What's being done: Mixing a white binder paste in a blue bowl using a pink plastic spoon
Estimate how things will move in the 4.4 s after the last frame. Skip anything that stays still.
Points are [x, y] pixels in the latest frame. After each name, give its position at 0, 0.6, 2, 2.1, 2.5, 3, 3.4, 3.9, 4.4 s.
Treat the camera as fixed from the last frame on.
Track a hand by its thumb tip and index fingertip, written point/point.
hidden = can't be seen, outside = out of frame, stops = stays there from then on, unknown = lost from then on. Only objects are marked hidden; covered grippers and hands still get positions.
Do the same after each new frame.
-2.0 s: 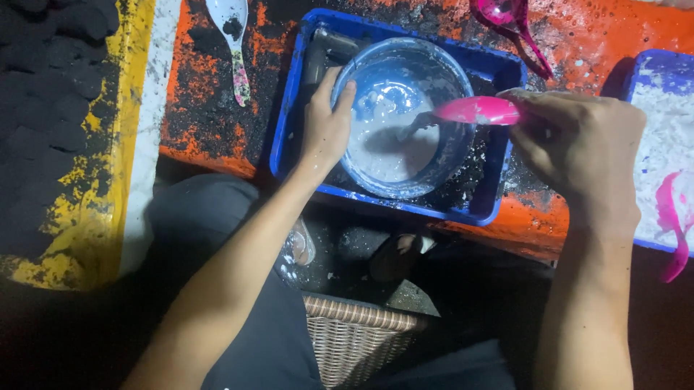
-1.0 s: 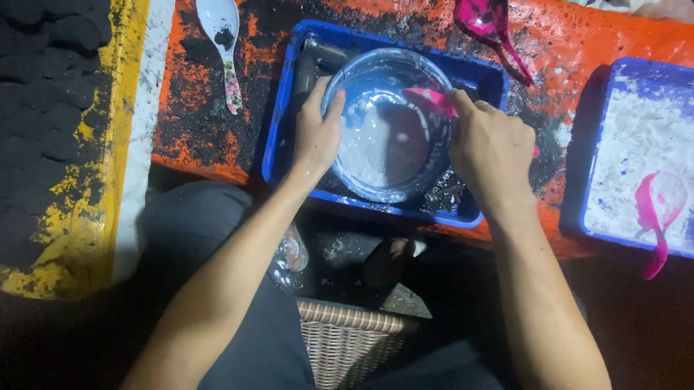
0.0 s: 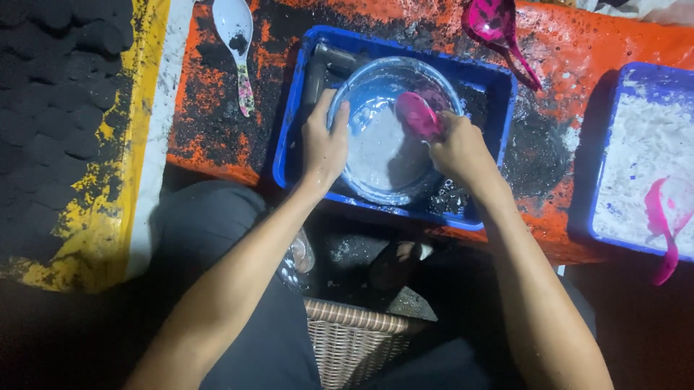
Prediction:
round blue bowl: [395, 130] [398, 130] [403, 111] [398, 111] [397, 115] stops
pink plastic spoon: [442, 135] [414, 133] [452, 126] [443, 126] [456, 117] [442, 132] [433, 149] [426, 156] [420, 161]
left hand: [348, 98]/[342, 87] [348, 100]/[343, 89] [357, 113]/[354, 72] [349, 116]/[346, 76] [343, 119]/[348, 87] [339, 120]/[341, 86] [341, 117]/[341, 81] [338, 113]/[340, 82] [335, 108]/[332, 79]
right hand: [427, 142]/[425, 126] [398, 144]/[395, 123] [461, 117]/[446, 100] [445, 120]/[439, 105] [441, 109]/[440, 120] [437, 134]/[444, 149] [436, 155]/[411, 164] [427, 169]/[414, 179] [407, 175]/[393, 180]

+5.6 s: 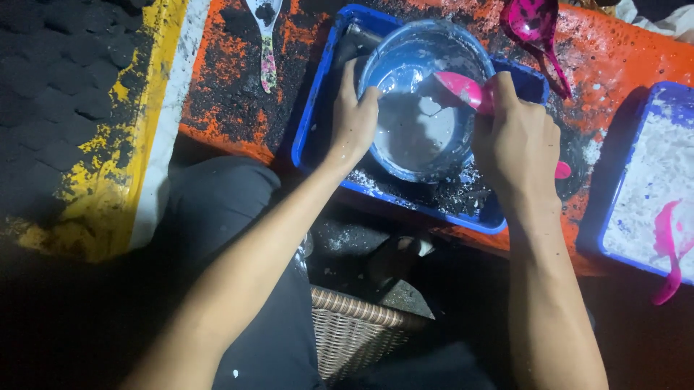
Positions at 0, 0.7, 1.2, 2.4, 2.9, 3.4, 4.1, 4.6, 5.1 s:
pink plastic spoon: [493, 112] [501, 105] [504, 107] [503, 99] [507, 126] [470, 146] [462, 143] [441, 151] [431, 155]
left hand: [372, 90]/[366, 58] [373, 88]/[367, 58] [375, 88]/[357, 58] [381, 88]/[361, 57] stops
right hand: [491, 108]/[492, 100] [498, 99]/[494, 90] [500, 101]/[497, 90] [501, 103]/[501, 82] [477, 98]/[499, 101] [463, 142]/[460, 126] [455, 146]/[448, 150] [437, 158]/[428, 158] [413, 157]/[410, 159]

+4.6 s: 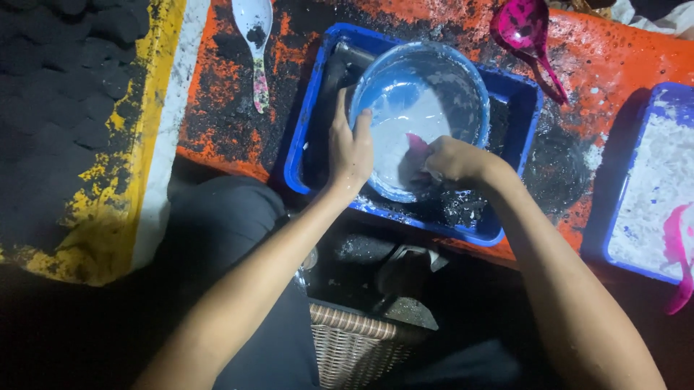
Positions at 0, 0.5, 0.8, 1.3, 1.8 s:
pink plastic spoon: [434, 163] [424, 167] [425, 171] [416, 159] [466, 107]
right hand: [429, 170]/[422, 169] [404, 170]/[403, 172] [399, 168]/[398, 165] [395, 150]/[393, 152] [458, 108]/[459, 114]

